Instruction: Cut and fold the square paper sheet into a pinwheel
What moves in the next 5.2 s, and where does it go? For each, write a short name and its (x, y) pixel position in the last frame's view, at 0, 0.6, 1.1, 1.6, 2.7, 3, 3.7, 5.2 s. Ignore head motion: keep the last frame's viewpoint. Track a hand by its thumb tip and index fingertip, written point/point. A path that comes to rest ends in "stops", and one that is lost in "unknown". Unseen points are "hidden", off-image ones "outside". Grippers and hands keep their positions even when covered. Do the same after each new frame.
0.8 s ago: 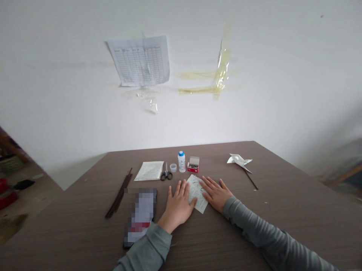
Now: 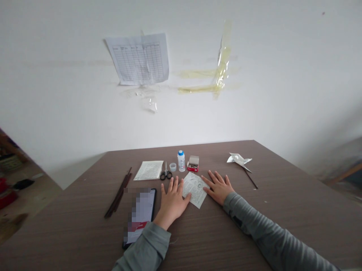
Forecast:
black-handled scissors: (166, 172) (166, 172) (166, 172) (166, 172) (179, 183) (185, 186) (188, 187) (207, 181)
left hand: (186, 193)/(184, 180) (186, 192)/(184, 181) (174, 183)/(171, 177) (168, 182)/(166, 181) (175, 192)/(180, 195) (182, 196)/(187, 198) (182, 196)/(183, 183) (180, 193)/(180, 186)
right hand: (205, 187)/(200, 176) (204, 185)/(199, 175) (209, 180)/(203, 172) (214, 179)/(207, 175) (208, 184)/(204, 175) (205, 189)/(200, 178) (199, 195)/(192, 189) (214, 182)/(208, 181)

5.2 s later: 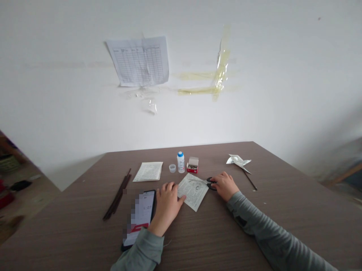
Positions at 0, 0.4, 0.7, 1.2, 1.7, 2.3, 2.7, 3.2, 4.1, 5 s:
square printed paper sheet: (193, 191) (194, 192) (194, 192) (195, 184) (196, 178) (189, 174) (183, 172) (184, 170) (179, 167) (179, 167)
black-handled scissors: (207, 182) (206, 180) (207, 181) (212, 178) (213, 177) (215, 176) (208, 186) (204, 195) (199, 202) (200, 202)
left hand: (179, 195)/(179, 188) (179, 196)/(179, 187) (180, 196)/(181, 187) (180, 192)/(180, 192) (196, 193)/(190, 194) (193, 187)/(185, 191) (188, 185)/(181, 187) (191, 184)/(184, 186) (187, 181)/(181, 184) (188, 182)/(180, 183)

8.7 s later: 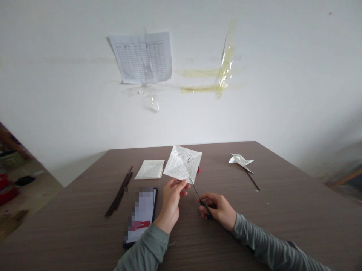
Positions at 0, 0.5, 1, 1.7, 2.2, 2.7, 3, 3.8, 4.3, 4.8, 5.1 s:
right hand: (192, 210)/(198, 205) (192, 206)/(197, 204) (191, 209)/(197, 203) (190, 209)/(197, 204) (190, 207)/(197, 202) (191, 206)/(197, 202) (190, 208)/(197, 203) (189, 206)/(197, 201) (190, 205)/(197, 201) stops

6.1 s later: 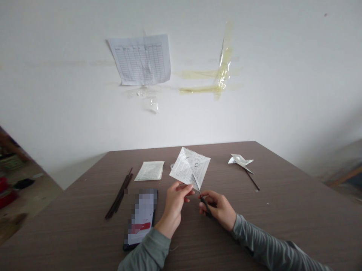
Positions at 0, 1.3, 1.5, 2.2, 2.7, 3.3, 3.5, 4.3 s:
square printed paper sheet: (190, 168) (191, 169) (191, 169) (191, 170) (189, 170) (192, 173) (194, 177) (198, 177)
black-handled scissors: (200, 194) (201, 194) (201, 194) (200, 195) (199, 197) (216, 183) (220, 177) (220, 179)
left hand: (196, 185)/(190, 186) (197, 186)/(190, 187) (196, 186)/(190, 187) (195, 184)/(189, 185) (189, 180)/(184, 182) (187, 181)/(184, 183) (188, 183)/(185, 185) (197, 192)/(193, 190)
right hand: (192, 203)/(199, 200) (193, 202)/(199, 199) (194, 203)/(199, 200) (194, 204)/(198, 201) (197, 207)/(198, 203) (209, 183)/(212, 179) (213, 176)/(217, 174) (211, 179)/(216, 176)

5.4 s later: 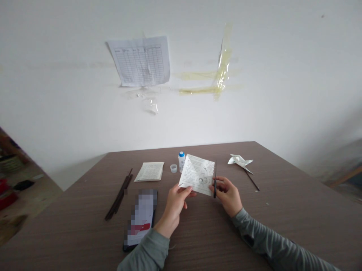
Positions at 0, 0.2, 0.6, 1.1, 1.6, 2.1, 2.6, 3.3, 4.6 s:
square printed paper sheet: (197, 175) (196, 176) (196, 176) (195, 174) (182, 168) (177, 165) stops
black-handled scissors: (215, 183) (215, 183) (214, 184) (212, 186) (211, 192) (202, 200) (202, 203) stops
left hand: (197, 185)/(191, 187) (195, 185)/(189, 186) (200, 189)/(195, 188) (197, 190)/(194, 187) (188, 183)/(182, 183) (184, 179)/(177, 180) stops
right hand: (205, 182)/(211, 180) (205, 183)/(212, 180) (204, 183)/(211, 180) (202, 186)/(209, 181) (202, 191)/(204, 189) (197, 209)/(195, 201) (197, 212)/(196, 207) stops

